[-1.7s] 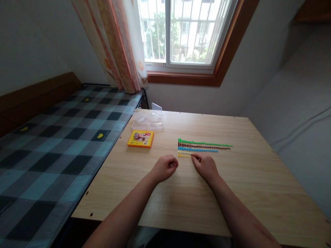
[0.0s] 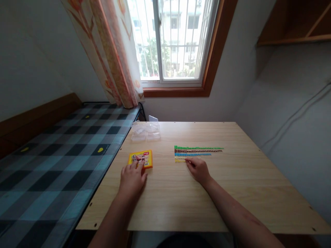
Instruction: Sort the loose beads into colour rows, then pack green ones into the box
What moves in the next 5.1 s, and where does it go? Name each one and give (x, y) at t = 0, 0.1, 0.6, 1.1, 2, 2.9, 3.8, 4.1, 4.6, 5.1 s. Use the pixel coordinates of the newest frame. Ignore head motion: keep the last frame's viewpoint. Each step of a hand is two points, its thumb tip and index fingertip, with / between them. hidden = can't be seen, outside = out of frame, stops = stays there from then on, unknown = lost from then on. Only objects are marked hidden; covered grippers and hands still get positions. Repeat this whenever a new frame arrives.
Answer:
yellow hinged plastic box: (141, 160) (143, 164) (171, 193) (189, 197) (189, 198) (190, 197) (190, 189) (189, 191) (189, 190) (189, 188)
left hand: (144, 173)/(143, 161) (147, 178)/(146, 167) (169, 208)/(177, 203) (183, 216)/(185, 197) (175, 215)/(183, 189) (176, 216)/(175, 179) (183, 224)/(181, 199) (182, 226)/(181, 201) (180, 221)/(179, 191) (156, 181)/(154, 168)
right hand: (187, 161)/(183, 160) (186, 163)/(183, 163) (199, 205)/(192, 199) (196, 215)/(193, 188) (198, 212)/(192, 188) (200, 194)/(197, 184) (197, 168)/(197, 173) (197, 170)/(198, 175) (199, 169)/(201, 178) (223, 166)/(226, 176)

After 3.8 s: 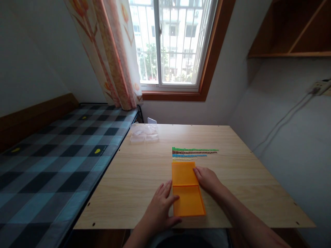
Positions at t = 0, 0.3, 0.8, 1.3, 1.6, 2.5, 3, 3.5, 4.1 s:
left hand: (180, 223)/(179, 199) (179, 225)/(178, 201) (178, 220)/(177, 191) (154, 182)/(153, 169) (129, 168)/(124, 159) (118, 157)/(114, 153) (117, 158)/(116, 154) (118, 159)/(118, 154) (160, 157)/(161, 150)
right hand: (194, 169)/(194, 175) (194, 171)/(195, 177) (196, 170)/(198, 179) (218, 167)/(221, 176) (234, 167)/(233, 167) (240, 160)/(233, 156) (241, 162)/(233, 157) (240, 160)/(234, 156) (242, 160)/(237, 154)

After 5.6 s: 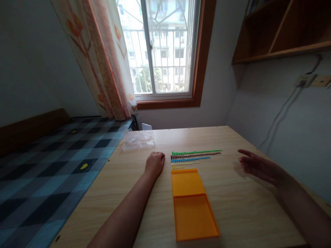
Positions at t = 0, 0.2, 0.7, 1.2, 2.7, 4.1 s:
long green bead: hidden hidden hidden (186, 211) (177, 206) (178, 207)
left hand: (164, 157)/(165, 158) (163, 156)/(165, 155) (184, 205)/(183, 206) (183, 203)/(178, 202) (176, 189)/(170, 193) (174, 177)/(168, 184)
right hand: (248, 156)/(240, 152) (242, 156)/(229, 152) (196, 177)/(192, 179) (195, 194)/(193, 197) (184, 204)/(184, 208) (175, 153)/(173, 152)

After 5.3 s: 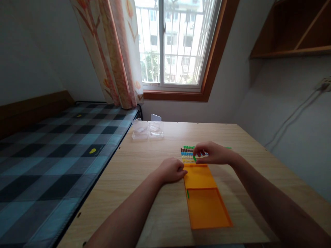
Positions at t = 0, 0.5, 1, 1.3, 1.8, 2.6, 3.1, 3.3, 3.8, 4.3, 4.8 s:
long green bead: (194, 158) (196, 198) (196, 197) (197, 197) (197, 197) (197, 198) (191, 195) stops
right hand: (195, 162)/(194, 157) (201, 203)/(201, 198) (205, 196)/(203, 200) (204, 195)/(203, 200) (203, 197)/(202, 200) (204, 199)/(202, 201) (198, 197)/(195, 199) (197, 198)/(194, 199) (198, 187)/(193, 189) (202, 156)/(198, 157) (187, 143)/(186, 143)

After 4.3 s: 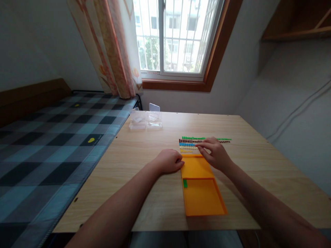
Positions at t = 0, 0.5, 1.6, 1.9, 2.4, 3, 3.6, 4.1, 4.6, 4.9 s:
green bead: (183, 138) (183, 138) (181, 134) (195, 166) (193, 189) (191, 187) (188, 184) stops
right hand: (199, 147)/(196, 148) (186, 134)/(184, 134) (182, 133)/(181, 133) (196, 167)/(193, 166) (197, 190)/(199, 190) (195, 186)/(197, 191) (195, 185)/(197, 189) (195, 178)/(190, 180) (194, 143)/(191, 142) (189, 134)/(186, 134)

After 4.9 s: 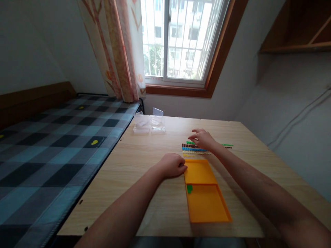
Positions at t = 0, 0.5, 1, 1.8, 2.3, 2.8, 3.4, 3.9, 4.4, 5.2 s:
green bead: (187, 143) (187, 143) (187, 141) (197, 169) (198, 197) (196, 194) (192, 188) stops
right hand: (192, 139)/(189, 139) (188, 138)/(187, 139) (187, 138)/(186, 138) (198, 169)/(194, 169) (204, 196)/(202, 198) (202, 195)/(203, 201) (199, 191)/(197, 194) (198, 189)/(197, 193) (206, 163)/(201, 163) (188, 140)/(188, 139)

